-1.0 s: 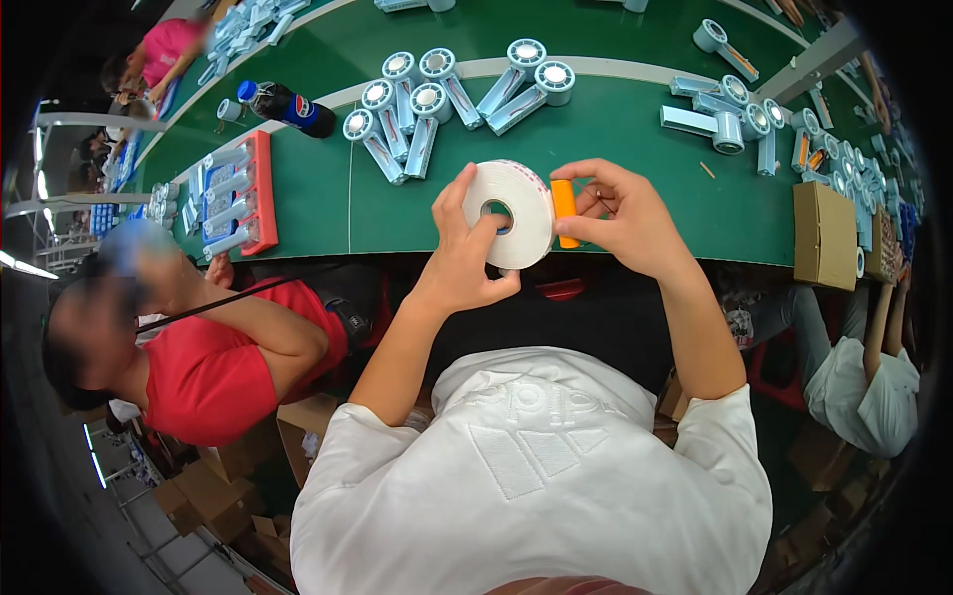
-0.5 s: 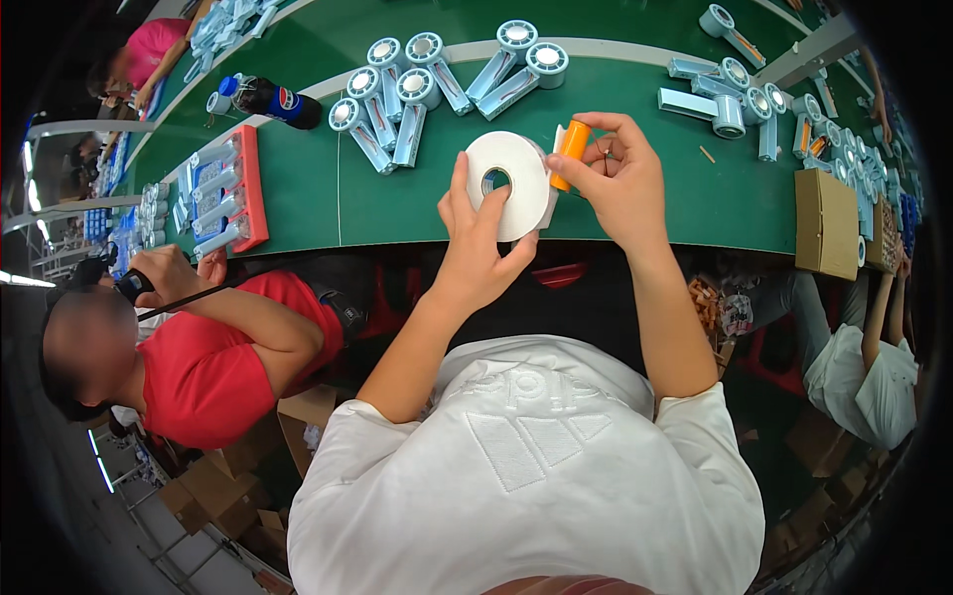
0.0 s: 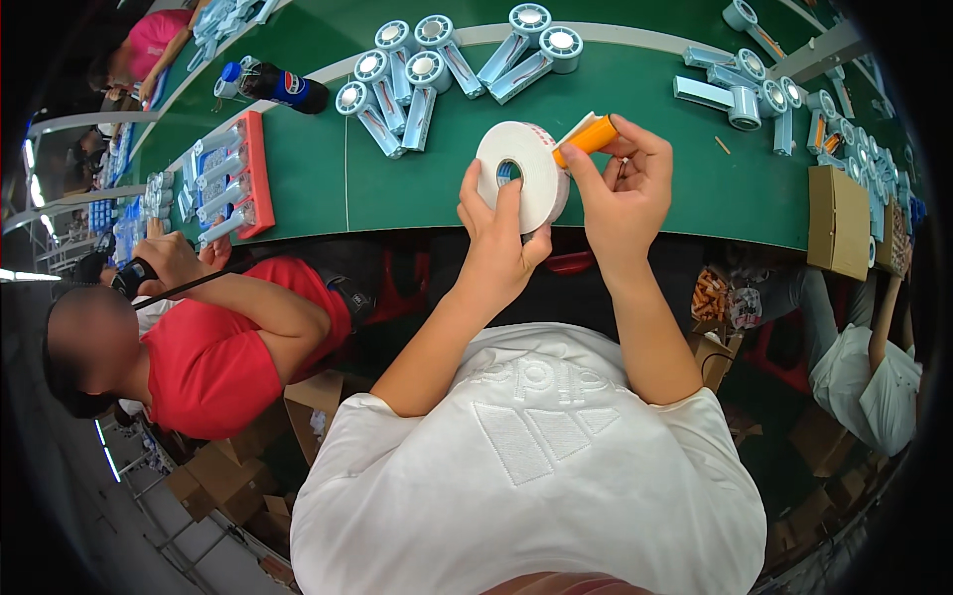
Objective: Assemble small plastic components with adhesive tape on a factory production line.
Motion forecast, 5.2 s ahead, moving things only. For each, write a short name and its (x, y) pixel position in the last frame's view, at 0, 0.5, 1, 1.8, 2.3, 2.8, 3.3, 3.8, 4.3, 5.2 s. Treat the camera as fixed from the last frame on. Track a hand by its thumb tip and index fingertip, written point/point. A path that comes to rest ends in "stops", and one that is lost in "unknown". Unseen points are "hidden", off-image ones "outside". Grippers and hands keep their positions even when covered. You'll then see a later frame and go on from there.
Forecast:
white adhesive tape roll: (520, 176) (459, 156) (462, 169) stops
orange cylindrical battery: (587, 140) (677, 120) (694, 159) (676, 162) (687, 160) (678, 190) hidden hidden hidden hidden
light blue handheld fan housing: (539, 65) (539, 65) (539, 65) (568, 83) (582, 76) (610, 158) stops
left hand: (542, 229)/(520, 178) (486, 198)/(454, 160) (528, 103)/(508, 79) (538, 86)/(553, 75) (545, 69)/(552, 67) (588, 177)/(587, 171) (598, 182)/(595, 176) stops
right hand: (569, 153)/(611, 122) (678, 123)/(691, 106) (705, 161)/(696, 133) (682, 169)/(680, 134) (688, 162)/(688, 132) (664, 196)/(701, 183) (646, 191)/(647, 175) (632, 178)/(620, 166) (635, 185)/(624, 174) (632, 190)/(620, 170)

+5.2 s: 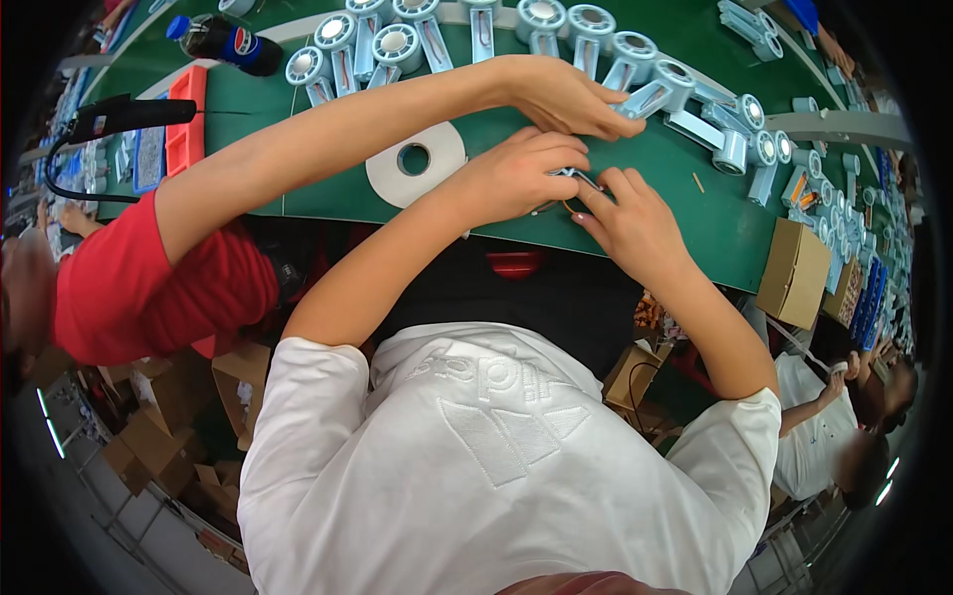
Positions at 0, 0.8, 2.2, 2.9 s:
light blue handheld fan housing: (575, 180) (586, 198) (735, 54) (735, 54)
left hand: (557, 196)/(562, 192) (555, 207)/(577, 201) (467, 220)/(474, 172) (499, 213)/(495, 170)
right hand: (594, 209)/(586, 187) (600, 214)/(595, 208) (760, 133)/(760, 116) (739, 249)/(737, 245)

